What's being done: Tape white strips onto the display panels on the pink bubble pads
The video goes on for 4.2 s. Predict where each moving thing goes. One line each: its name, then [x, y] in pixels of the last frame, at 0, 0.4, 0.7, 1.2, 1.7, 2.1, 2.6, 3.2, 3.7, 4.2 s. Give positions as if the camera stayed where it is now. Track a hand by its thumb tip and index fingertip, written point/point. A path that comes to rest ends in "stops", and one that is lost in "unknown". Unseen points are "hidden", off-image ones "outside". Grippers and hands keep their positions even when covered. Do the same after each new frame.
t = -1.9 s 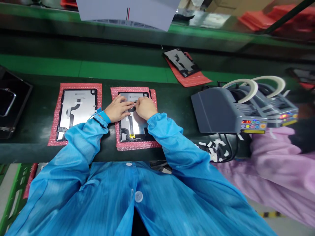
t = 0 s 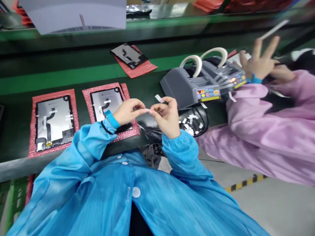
white tape strip: [159, 98] [138, 96] [133, 95] [131, 99] [132, 98] [127, 104] [124, 105] [124, 106] [125, 106] [122, 103]
white tape strip: [147, 110] [129, 107] [125, 107] [125, 109] [125, 109] [124, 110] [124, 110] [124, 110] [124, 108] [123, 107]
left hand: [146, 110]/[143, 110] [127, 107]/[124, 110] [122, 107]/[120, 110] [121, 109]/[120, 113] [120, 109]/[118, 112] [124, 101]/[121, 104] [121, 104]/[120, 107] [121, 106]/[119, 109] [123, 107]/[120, 109] [96, 109]/[89, 107]
right hand: [148, 111]/[161, 103] [130, 106]/[140, 99] [127, 106]/[134, 98] [127, 109]/[131, 100] [128, 108]/[132, 100] [125, 105]/[127, 105] [125, 103]/[127, 105] [126, 106]/[126, 108] [129, 111]/[123, 109] [127, 105]/[128, 107]

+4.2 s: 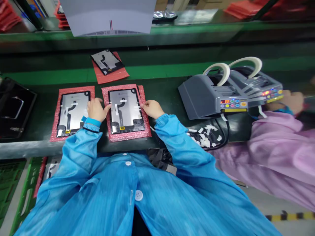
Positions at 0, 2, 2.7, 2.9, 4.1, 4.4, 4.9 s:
display panel with flex cable: [126, 111] [77, 109] stops
pink bubble pad: [126, 113] [75, 113] stops
display panel with flex cable: [107, 62] [116, 71] [133, 97] [138, 96] [130, 112] stops
pink bubble pad: [111, 71] [119, 93] [131, 118] [130, 117] [130, 114] stops
white tape strip: [123, 100] hidden [78, 100] stops
white tape strip: [138, 104] hidden [90, 107] stops
white tape strip: [139, 108] hidden [90, 110] stops
white tape strip: hidden hidden hidden hidden [159, 104] [130, 103] [130, 101]
left hand: [113, 105]/[107, 103] [96, 80]/[100, 83] [114, 111]/[110, 103] [114, 109]/[111, 103] [124, 109]/[129, 106] [125, 110]/[130, 107] [125, 110]/[131, 104]
right hand: [142, 106]/[144, 108] [126, 75]/[126, 73] [147, 99]/[149, 101] [152, 99]/[155, 105] [162, 106]/[163, 108] [132, 101]/[132, 104] [130, 101]/[132, 102]

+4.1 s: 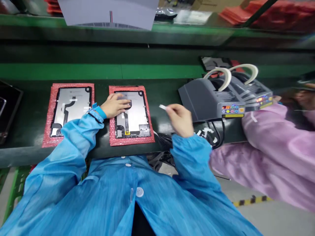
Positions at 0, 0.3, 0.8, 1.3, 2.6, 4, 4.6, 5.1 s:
white tape strip: [163, 107] [130, 103] [131, 103] [73, 100] stops
white tape strip: hidden hidden hidden [219, 123] [212, 112] [155, 103] [150, 107] [146, 109]
white tape strip: hidden hidden hidden hidden [187, 120] [146, 114] stops
left hand: [125, 110]/[130, 107] [125, 111]/[131, 108] [125, 111]/[131, 105] [129, 108]/[132, 101] [167, 117]/[164, 113] [142, 113]/[140, 116] [143, 106]/[140, 108] [142, 108]/[139, 111]
right hand: [166, 109]/[166, 111] [133, 102]/[132, 105] [130, 102]/[133, 103] [226, 124]/[217, 130] [190, 122]/[208, 118] [148, 113]/[156, 107] [149, 115]/[154, 110] [146, 110]/[149, 111]

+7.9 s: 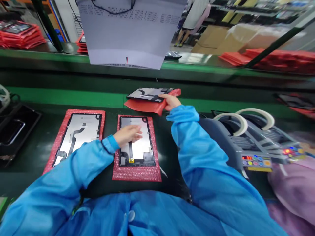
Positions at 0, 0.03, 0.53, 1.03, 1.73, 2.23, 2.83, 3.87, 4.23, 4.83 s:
display panel with flex cable: [149, 94] [149, 97] [142, 150] [140, 147] stops
pink bubble pad: [149, 104] [148, 106] [139, 158] [135, 153] stops
white tape strip: hidden hidden hidden hidden hidden hidden [218, 168] [274, 182] [244, 169] [182, 145]
white tape strip: hidden hidden hidden hidden hidden hidden hidden [244, 171] [211, 168] [166, 152]
left hand: [144, 124]/[140, 129] [144, 121]/[141, 127] [134, 148]/[131, 144] [126, 137]/[125, 137] [133, 146]/[138, 139] [134, 146]/[139, 135] [136, 144]/[139, 133] [158, 156]/[157, 147] [177, 162]/[173, 155] [162, 150]/[158, 154]
right hand: [156, 95]/[158, 96] [156, 98]/[158, 99] [176, 182]/[172, 172] unknown

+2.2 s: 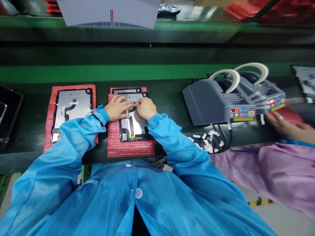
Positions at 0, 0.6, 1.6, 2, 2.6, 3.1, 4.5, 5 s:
white tape strip: hidden [207, 124] [252, 126] [229, 116] [175, 105] [162, 104] [151, 110] [149, 112]
white tape strip: hidden hidden [231, 123] [202, 122] [161, 116] [152, 115] [149, 116] [149, 116]
left hand: [130, 117]/[134, 106] [132, 115]/[134, 104] [153, 120]/[152, 114] [171, 122]/[167, 118] [157, 115]/[153, 119] [147, 114]/[145, 117] [147, 109]/[146, 111] [146, 111]/[143, 113]
right hand: [138, 103]/[136, 106] [212, 116]/[203, 123] [236, 124]/[247, 131] [208, 125]/[226, 123] [164, 116]/[176, 110] [154, 115]/[163, 108] [155, 113]/[156, 113] [152, 112]/[152, 114]

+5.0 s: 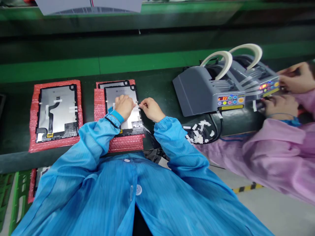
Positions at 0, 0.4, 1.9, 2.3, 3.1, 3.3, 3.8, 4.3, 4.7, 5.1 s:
display panel with flex cable: [124, 111] [124, 111] [123, 121] [81, 113] [55, 111] stops
pink bubble pad: [119, 117] [119, 117] [122, 121] [82, 115] [56, 114] stops
white tape strip: hidden hidden [118, 108] [73, 97] [58, 100] [54, 101] stops
white tape strip: [137, 106] [137, 106] [136, 111] [99, 102] [70, 107] stops
white tape strip: [137, 110] [137, 110] [137, 115] [99, 106] [70, 110] stops
white tape strip: hidden hidden hidden hidden [222, 115] [220, 113] [119, 94] [115, 95] stops
left hand: [134, 104]/[132, 107] [134, 106]/[132, 108] [103, 118]/[100, 121] [65, 114]/[66, 116] unknown
right hand: [140, 106]/[140, 108] [141, 106]/[141, 108] [139, 114]/[140, 117] [109, 103]/[110, 106] [221, 118]/[216, 123] [224, 117]/[223, 120] [123, 94]/[123, 97] [118, 94]/[118, 97] [127, 94]/[129, 93] [235, 117]/[220, 123]

